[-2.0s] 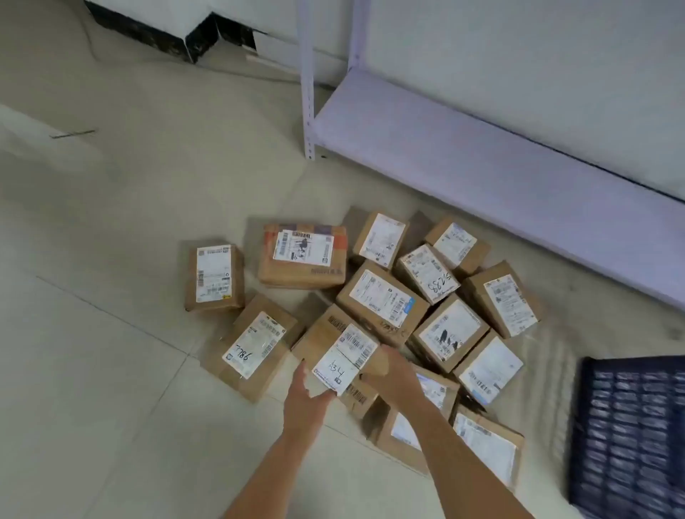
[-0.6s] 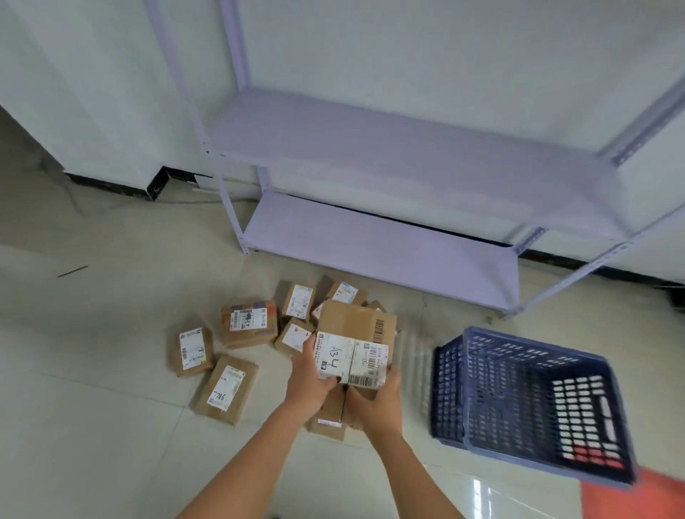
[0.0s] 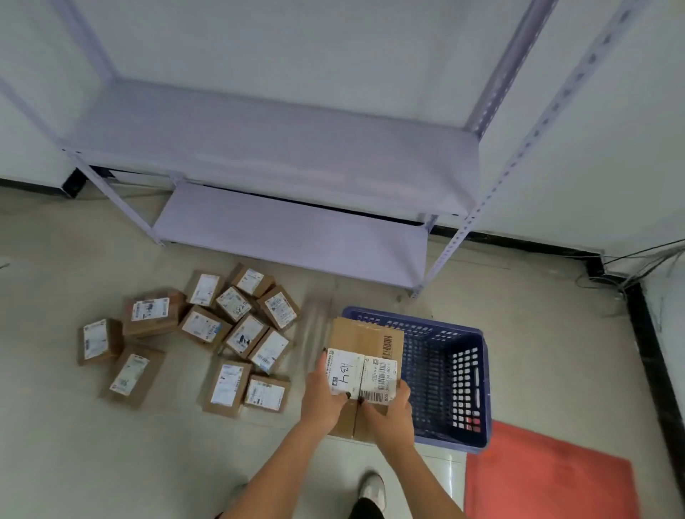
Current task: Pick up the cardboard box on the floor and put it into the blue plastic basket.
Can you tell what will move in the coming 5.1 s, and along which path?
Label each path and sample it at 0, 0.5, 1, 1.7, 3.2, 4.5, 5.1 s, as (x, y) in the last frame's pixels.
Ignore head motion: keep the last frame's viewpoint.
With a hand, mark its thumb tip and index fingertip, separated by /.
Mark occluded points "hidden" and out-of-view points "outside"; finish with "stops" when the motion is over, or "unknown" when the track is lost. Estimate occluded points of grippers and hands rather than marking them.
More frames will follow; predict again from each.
cardboard box marked 134: (364, 367) (384, 364) (364, 357) (361, 353) (355, 355) stops
cardboard box with red and purple tape: (151, 311) (151, 311) (151, 311) (151, 311) (151, 311) (153, 312) (116, 304)
left hand: (346, 394)/(330, 350) (372, 379)/(362, 349) (358, 367)/(343, 347) (359, 369)/(349, 350) (136, 341)/(133, 325) (156, 323)/(160, 326) (100, 308)/(92, 304)
right hand: (364, 402)/(394, 380) (392, 383)/(404, 371) (369, 368)/(382, 359) (363, 372)/(380, 358) (137, 347)/(173, 312) (163, 297)/(168, 291) (131, 309)/(145, 303)

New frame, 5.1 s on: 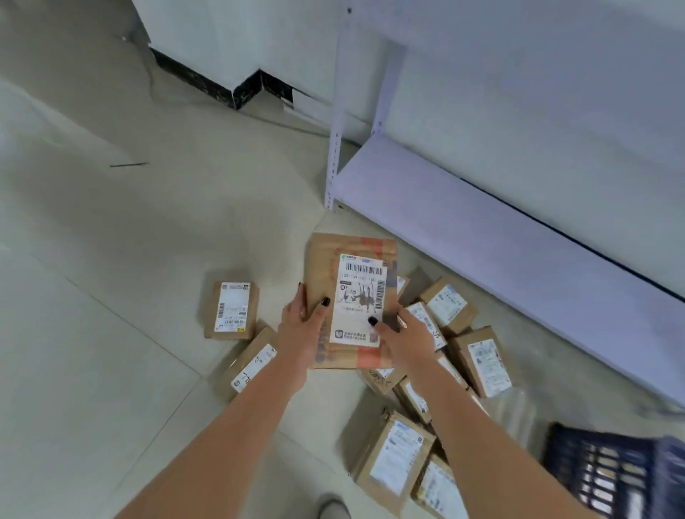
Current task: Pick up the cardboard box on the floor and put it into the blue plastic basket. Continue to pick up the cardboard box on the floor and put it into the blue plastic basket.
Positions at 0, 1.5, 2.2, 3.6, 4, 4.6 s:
cardboard box with red and purple tape: (352, 302) hidden outside outside stops
left hand: (328, 300)/(304, 281) outside outside outside outside outside/(416, 472)
right hand: (371, 318)/(381, 311) outside outside outside outside outside/(522, 507)

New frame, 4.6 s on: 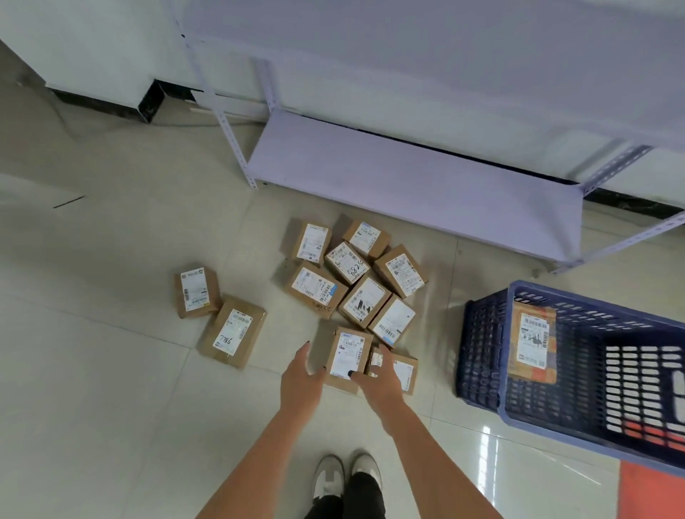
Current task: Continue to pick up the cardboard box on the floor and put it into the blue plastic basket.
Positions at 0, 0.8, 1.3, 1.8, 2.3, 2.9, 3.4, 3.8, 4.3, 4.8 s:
flat cardboard box with blue-logo label: (348, 357) (348, 359) (347, 361) (448, 324) outside (644, 379) (559, 363) (543, 348) (565, 342) (565, 342)
left hand: (323, 364)/(308, 341) (335, 364)/(330, 348) (339, 373)/(331, 353) (432, 345)/(422, 307) outside (623, 401)/(610, 378) (549, 392)/(532, 385) (537, 380)/(522, 374) (592, 393)/(566, 382) (513, 335)/(486, 320)
right hand: (353, 372)/(378, 342) (351, 370)/(366, 355) (353, 374)/(371, 353) (459, 358)/(490, 319) outside (657, 404)/(673, 377) (572, 381)/(578, 359) (555, 372)/(563, 349) (589, 386)/(601, 366) (535, 326)/(545, 298)

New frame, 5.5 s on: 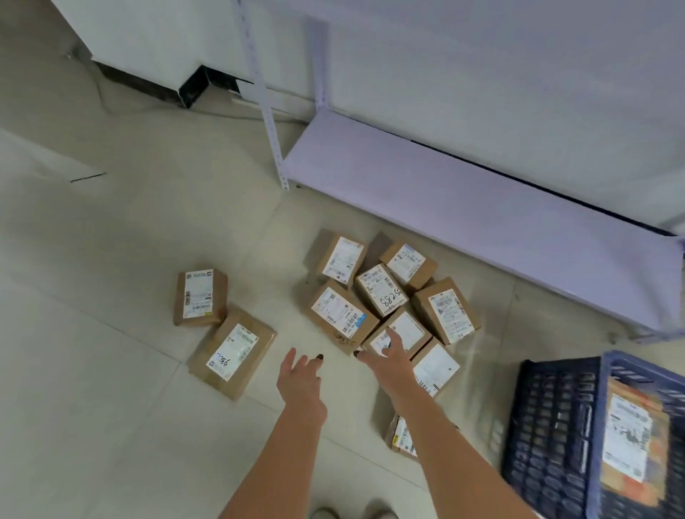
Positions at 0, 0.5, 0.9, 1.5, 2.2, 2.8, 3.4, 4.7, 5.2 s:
cardboard box with blue-corner label and handwriting: (340, 315) (338, 315) (330, 320) (549, 368) outside outside outside outside outside
left hand: (307, 358)/(299, 346) (336, 329)/(312, 320) (328, 333)/(302, 314) (534, 388)/(511, 320) outside outside/(683, 433) outside (506, 439)/(486, 386) (425, 405)/(421, 367)
right hand: (358, 351)/(385, 325) (339, 324)/(361, 297) (330, 340)/(353, 314) (541, 411)/(592, 365) outside outside outside (589, 456)/(596, 396) (478, 405)/(502, 375)

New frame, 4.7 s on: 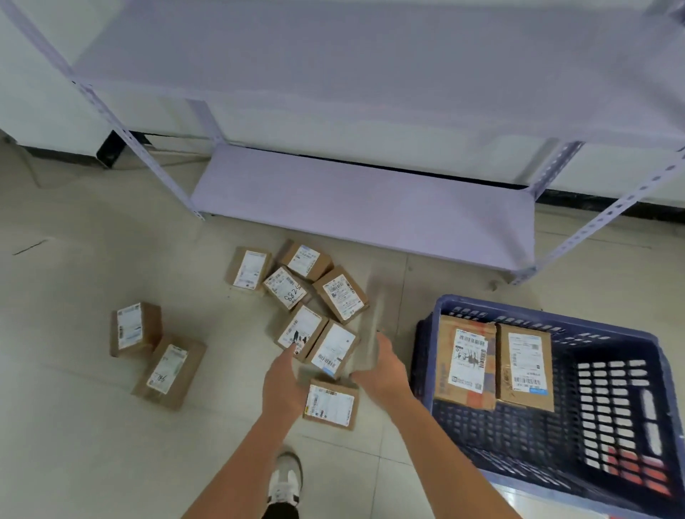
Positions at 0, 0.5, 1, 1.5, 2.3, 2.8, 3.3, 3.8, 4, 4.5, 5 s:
cardboard box with densely printed label: (341, 294) (341, 294) (341, 294) (341, 294) (337, 283) (300, 303) (281, 357) outside outside outside outside
left hand: (299, 376)/(293, 342) (271, 369)/(276, 342) (310, 335)/(305, 310) (332, 305)/(317, 291) (323, 291)/(313, 252) (281, 318)/(260, 254) (223, 383)/(199, 248) outside outside outside outside
right hand: (353, 373)/(373, 332) (312, 360)/(341, 334) (325, 324)/(347, 304) (348, 291)/(367, 283) (331, 293)/(349, 294) (286, 328)/(352, 293) (248, 442)/(413, 344) outside unknown

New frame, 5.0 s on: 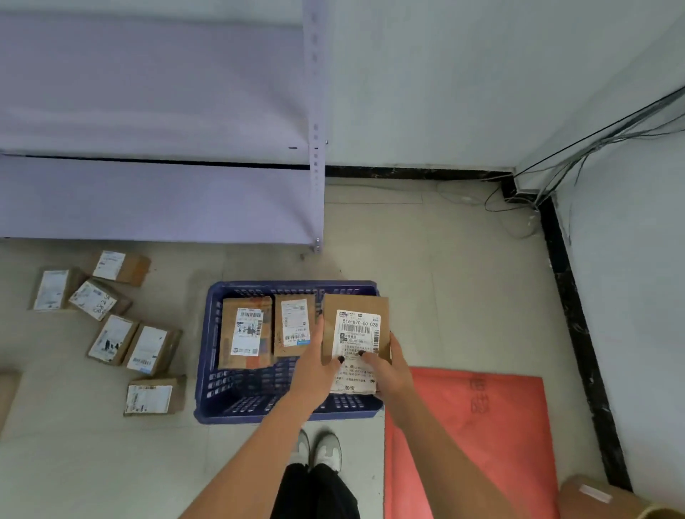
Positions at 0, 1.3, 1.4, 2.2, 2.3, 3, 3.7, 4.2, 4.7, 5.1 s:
cardboard box with densely printed label: (355, 342) (333, 324) (332, 324) (297, 332) (297, 332) hidden hidden hidden hidden hidden
small cardboard box with blue-striped label: (149, 349) (149, 349) (149, 349) (149, 349) (149, 349) (149, 349) (149, 349) (153, 340) (159, 342) (129, 353)
left hand: (337, 357)/(320, 312) (333, 351)/(328, 327) (330, 348)/(328, 328) (98, 405)/(102, 378) (57, 412)/(64, 388) outside (66, 387)/(69, 369) (140, 355)/(123, 335) (146, 365)/(134, 340) (101, 375)/(102, 359)
right hand: (361, 356)/(374, 328) (333, 337)/(352, 320) (333, 345)/(344, 325) (197, 363)/(206, 334) (159, 370)/(176, 340) (48, 379)/(85, 346) (108, 377)/(144, 350) (148, 354)/(174, 336) (158, 355)/(173, 339) (132, 371)/(145, 352)

